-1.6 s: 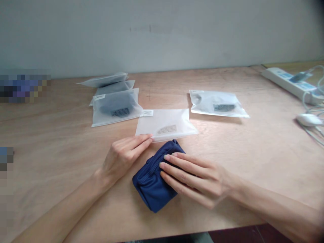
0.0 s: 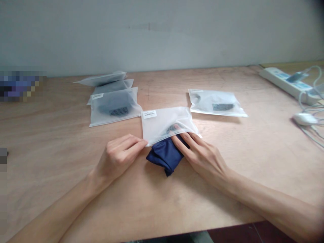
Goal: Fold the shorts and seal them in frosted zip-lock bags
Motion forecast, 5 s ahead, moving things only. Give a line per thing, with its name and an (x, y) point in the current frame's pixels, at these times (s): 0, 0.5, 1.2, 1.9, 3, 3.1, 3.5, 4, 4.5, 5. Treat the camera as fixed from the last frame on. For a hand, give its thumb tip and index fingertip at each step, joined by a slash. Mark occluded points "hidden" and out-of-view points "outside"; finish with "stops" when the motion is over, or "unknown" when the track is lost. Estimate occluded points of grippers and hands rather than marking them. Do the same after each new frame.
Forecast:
folded navy shorts: (167, 151) (172, 146) (174, 143) (168, 139) (164, 132) (165, 131) (165, 126) (169, 129) (169, 130) (170, 127)
frosted zip-lock bag: (169, 125) (171, 130) (169, 132) (166, 130) (168, 134) (169, 135) (170, 129) (173, 135) (172, 135) (172, 131)
left hand: (144, 146)/(148, 145) (150, 154)/(152, 157) (149, 159)/(152, 161) (149, 156)/(152, 158) (144, 155)/(146, 157) (144, 155)/(146, 157) (140, 144)/(143, 148) (151, 163)/(156, 164) (153, 164)/(157, 167) (142, 147)/(144, 152)
right hand: (187, 146)/(172, 134) (193, 144)/(182, 134) (190, 146)/(179, 133) (188, 149)/(175, 138) (185, 149)/(179, 146) (181, 150)/(181, 147) (184, 145)/(186, 144) (173, 173)/(164, 165) (178, 174)/(167, 168) (184, 152)/(181, 156)

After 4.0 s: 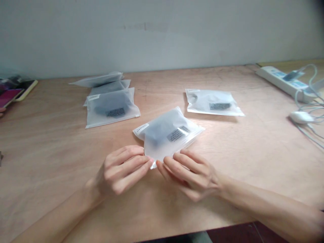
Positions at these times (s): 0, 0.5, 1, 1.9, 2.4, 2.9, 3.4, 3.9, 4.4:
folded navy shorts: (163, 130) (164, 131) (165, 127) (158, 121) (161, 130) (163, 133) (200, 97) (213, 94) (215, 94)
frosted zip-lock bag: (167, 136) (167, 135) (168, 131) (159, 123) (161, 135) (163, 138) (201, 98) (215, 94) (216, 94)
left hand: (147, 165)/(152, 165) (148, 165)/(153, 168) (138, 148)/(140, 153) (128, 139)/(130, 142) (136, 158)/(137, 163) (142, 157)/(147, 155) (145, 157)/(154, 139) stops
right hand: (169, 174)/(160, 166) (174, 175)/(163, 169) (180, 153)/(177, 157) (190, 137)/(188, 137) (182, 142)/(167, 130) (183, 141)/(170, 132) (224, 107)/(213, 89) (214, 111)/(212, 92) (172, 155)/(162, 134)

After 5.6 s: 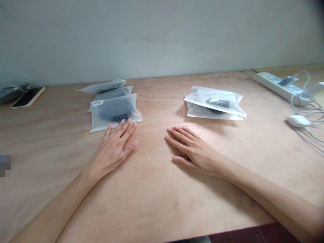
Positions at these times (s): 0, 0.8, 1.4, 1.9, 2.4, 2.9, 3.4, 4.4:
frosted zip-lock bag: (115, 113) (145, 133) (148, 136) (145, 135) (146, 139) (151, 132) (158, 124) (159, 131)
navy shorts: (116, 111) (146, 130) (149, 132) (148, 133) (148, 136) (151, 130) (157, 122) (156, 127)
left hand: (136, 142)/(136, 124) (161, 188)/(167, 158) (158, 175)/(166, 159) (152, 165)/(162, 158) (157, 172)/(164, 170) (138, 149)/(143, 148) (131, 140)/(131, 140) (139, 152)/(142, 155)
right hand: (173, 159)/(166, 139) (174, 153)/(170, 143) (177, 150)/(178, 152) (180, 152)/(178, 155) (174, 175)/(170, 178) (183, 151)/(183, 157) (194, 136)/(190, 143) (179, 162)/(165, 151)

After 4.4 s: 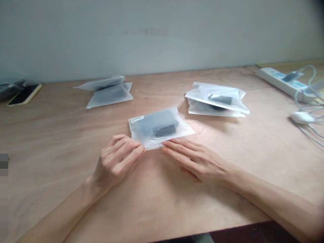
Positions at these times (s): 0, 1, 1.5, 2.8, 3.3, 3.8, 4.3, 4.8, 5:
frosted zip-lock bag: (160, 128) (162, 134) (162, 136) (160, 134) (164, 118) (161, 113) (155, 109) stops
navy shorts: (157, 125) (157, 134) (160, 136) (165, 172) (161, 145) (164, 169) (167, 171) (174, 161) (175, 158)
left hand: (139, 150)/(142, 153) (146, 163)/(151, 165) (150, 157)/(157, 138) (148, 154)/(152, 134) (139, 146)/(148, 135) (141, 144)/(144, 127) (141, 141)/(141, 123) (153, 187)/(164, 172) (154, 184)/(165, 165)
right hand: (181, 160)/(166, 149) (169, 166)/(165, 150) (170, 164)/(167, 150) (177, 189)/(179, 187) (177, 158)/(171, 156) (176, 181)/(162, 169) (177, 165)/(166, 155) (190, 126)/(184, 121) (186, 139)/(182, 124)

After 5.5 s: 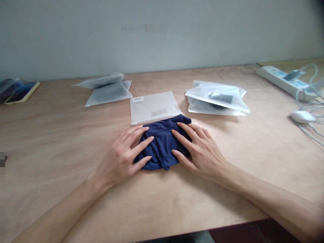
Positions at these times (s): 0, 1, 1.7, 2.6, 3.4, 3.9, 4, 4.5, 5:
navy shorts: (163, 143) (165, 141) (161, 140) (159, 140) (160, 139) (159, 140) (159, 142) (167, 172) (168, 170)
left hand: (148, 156)/(154, 140) (140, 145)/(132, 152) (123, 141)/(117, 149) (135, 138)/(130, 122) (129, 132)/(125, 128) (123, 133)/(120, 129) (123, 141)/(121, 139) (102, 179)/(131, 171) (145, 173)/(157, 145)
right hand: (175, 152)/(172, 131) (203, 133)/(197, 118) (201, 127)/(197, 111) (188, 129)/(183, 122) (193, 122)/(194, 120) (198, 122)/(200, 118) (202, 127)/(204, 124) (252, 211)/(202, 189) (179, 154)/(171, 136)

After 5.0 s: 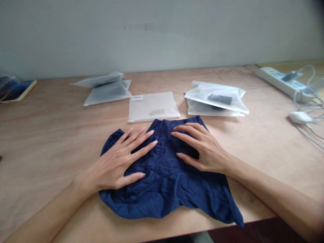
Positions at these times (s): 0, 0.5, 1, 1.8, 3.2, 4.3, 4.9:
navy shorts: (167, 170) (167, 170) (167, 171) (166, 167) (165, 167) (164, 167) (163, 161)
left hand: (144, 173)/(156, 145) (145, 166)/(152, 136) (147, 166)/(153, 135) (144, 188)/(158, 149) (142, 201)/(160, 159) (142, 238)/(127, 197) (134, 197)/(125, 198)
right hand: (179, 154)/(171, 136) (177, 166)/(167, 136) (177, 167)/(167, 136) (178, 163)/(170, 132) unknown

